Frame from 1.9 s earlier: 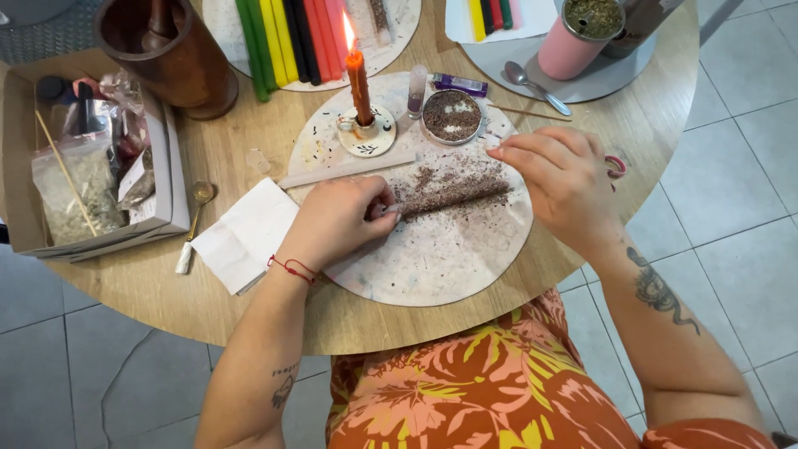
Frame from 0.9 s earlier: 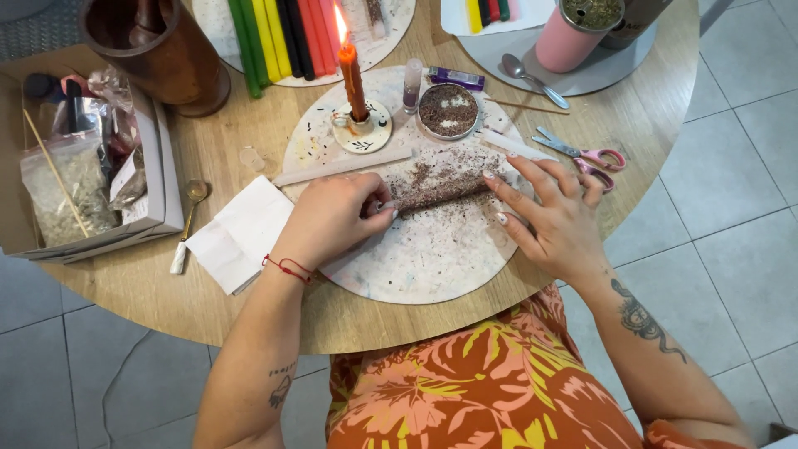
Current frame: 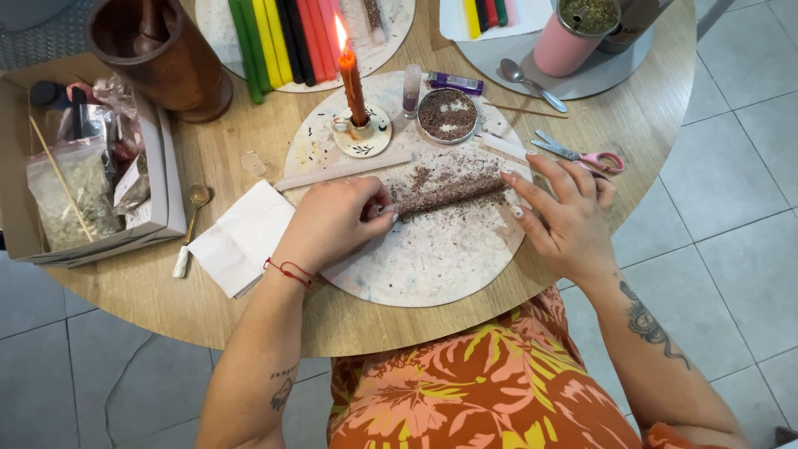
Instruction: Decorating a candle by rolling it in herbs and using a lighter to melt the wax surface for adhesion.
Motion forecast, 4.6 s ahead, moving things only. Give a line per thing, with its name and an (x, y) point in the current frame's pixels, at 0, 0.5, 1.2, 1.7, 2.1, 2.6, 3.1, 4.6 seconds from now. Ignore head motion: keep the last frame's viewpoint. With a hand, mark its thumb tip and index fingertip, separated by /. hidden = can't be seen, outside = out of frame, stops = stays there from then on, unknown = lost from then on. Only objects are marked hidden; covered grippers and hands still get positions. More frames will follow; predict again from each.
short white candle: (509, 148) (509, 148) (509, 148) (509, 148) (509, 148) (509, 148) (509, 148) (441, 138)
herb-coated candle: (445, 195) (445, 194) (444, 195) (436, 197) (435, 197) (428, 198) (424, 196) (438, 197)
right hand: (515, 209)/(506, 180) (508, 210)/(502, 180) (489, 230)/(479, 190) (449, 243)/(437, 198) (436, 250)/(422, 203) (419, 253)/(406, 206) (414, 255)/(398, 208) (439, 157)/(433, 150)

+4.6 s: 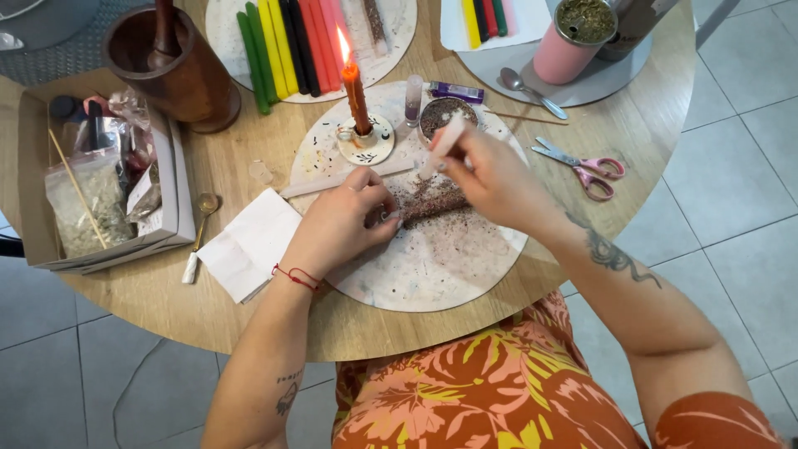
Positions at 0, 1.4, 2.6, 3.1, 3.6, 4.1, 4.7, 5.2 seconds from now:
short white candle: (443, 145) (366, 170) stops
pink-handled scissors: (580, 166) (585, 169) (389, 148) (389, 151) (371, 136) (302, 85) (529, 127) (545, 156)
herb-coated candle: (441, 202) (453, 199) (441, 198) (442, 199) (442, 198) (416, 216) (451, 197) (450, 201)
right hand: (441, 163)/(435, 157) (615, 176)/(598, 169) (423, 157)/(401, 141) (424, 157)/(402, 144) (411, 139)/(380, 127) (316, 126)/(302, 119) (535, 148)/(529, 116) (575, 155)/(563, 166)

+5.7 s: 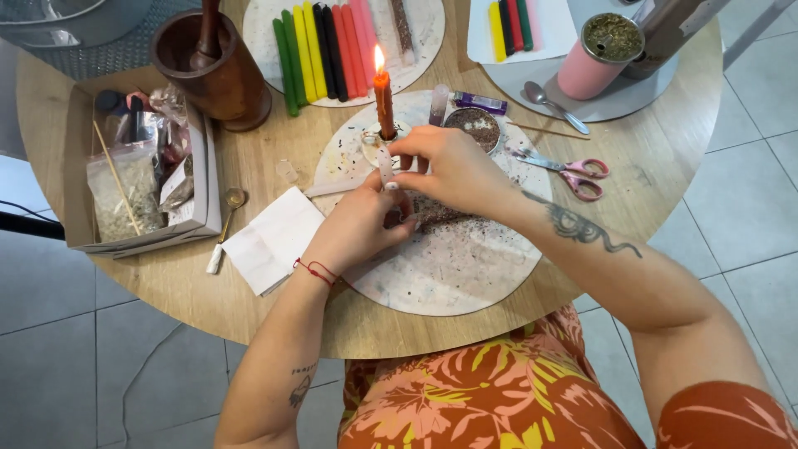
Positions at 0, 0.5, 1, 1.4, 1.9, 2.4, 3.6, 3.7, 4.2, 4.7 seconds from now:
short white candle: (387, 170) (424, 80) (421, 63) (421, 65) (424, 63) (534, 117) (558, 180) stops
herb-coated candle: (444, 215) (467, 206) stops
right hand: (397, 177)/(386, 156) (421, 103)/(426, 78) (428, 72)/(420, 45) (426, 72)/(417, 47) (428, 73)/(421, 46) (534, 129)/(531, 98) (583, 165)/(571, 169) stops

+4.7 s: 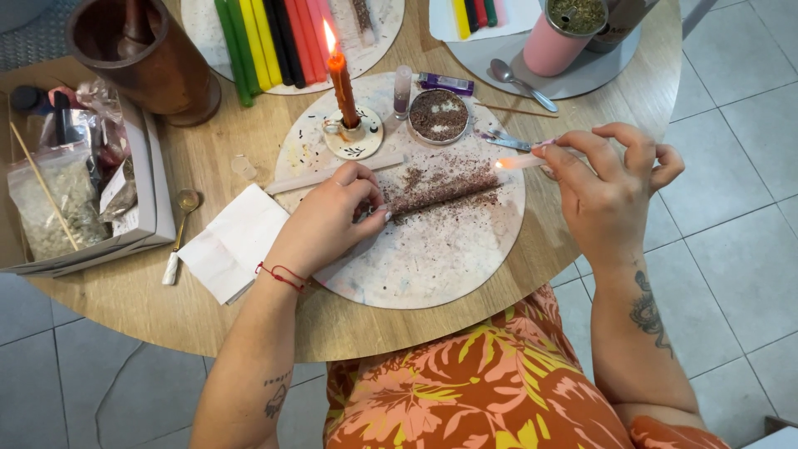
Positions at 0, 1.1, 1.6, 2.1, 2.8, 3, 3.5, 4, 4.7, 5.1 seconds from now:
short white candle: (525, 162) (525, 161) (524, 162) (521, 162) (517, 162) (517, 161) (517, 162) (514, 162) stops
right hand: (551, 145)/(540, 149) (552, 146)/(541, 149) (549, 147)/(541, 151) (550, 145)/(537, 152) (546, 144)/(534, 152) (545, 143)/(534, 150) (546, 144)/(534, 151) (541, 144)/(531, 150) (533, 146)/(530, 153) (532, 144)/(528, 154)

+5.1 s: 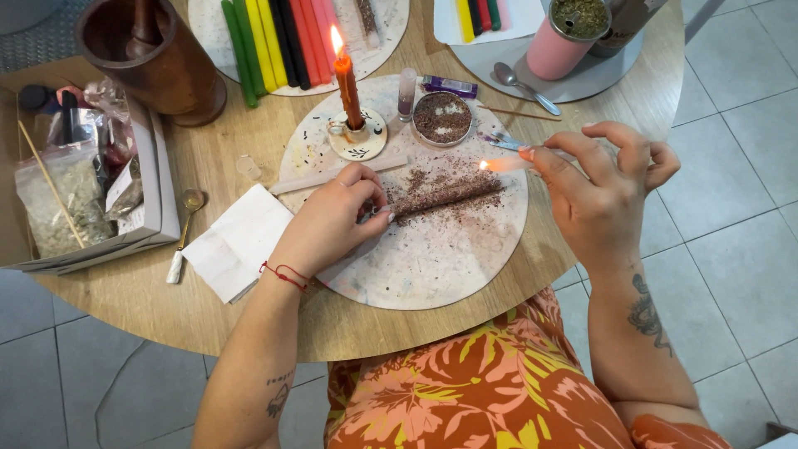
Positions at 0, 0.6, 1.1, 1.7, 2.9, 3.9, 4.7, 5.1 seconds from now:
short white candle: (512, 165) (508, 164) (507, 165) (505, 165) (499, 166) (497, 164) stops
right hand: (536, 146)/(532, 157) (528, 149)/(525, 155) (525, 149)/(522, 156) (523, 148)/(522, 157) (516, 148)/(514, 158) (513, 147)/(512, 156) stops

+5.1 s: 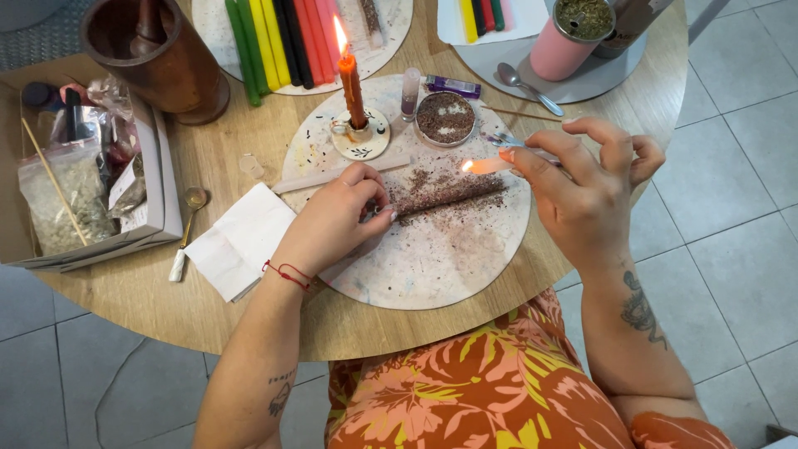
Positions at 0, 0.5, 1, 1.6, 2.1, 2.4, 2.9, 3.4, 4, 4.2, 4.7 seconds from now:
short white candle: (495, 165) (490, 166) (487, 167) (483, 167) (481, 167) (480, 167) (475, 168) (472, 169) (477, 167) (476, 168) (470, 169)
right hand: (512, 146)/(513, 161) (509, 148)/(512, 161) (503, 149)/(508, 163) (502, 148)/(500, 160) (504, 147)/(496, 160) (505, 146)/(492, 159) stops

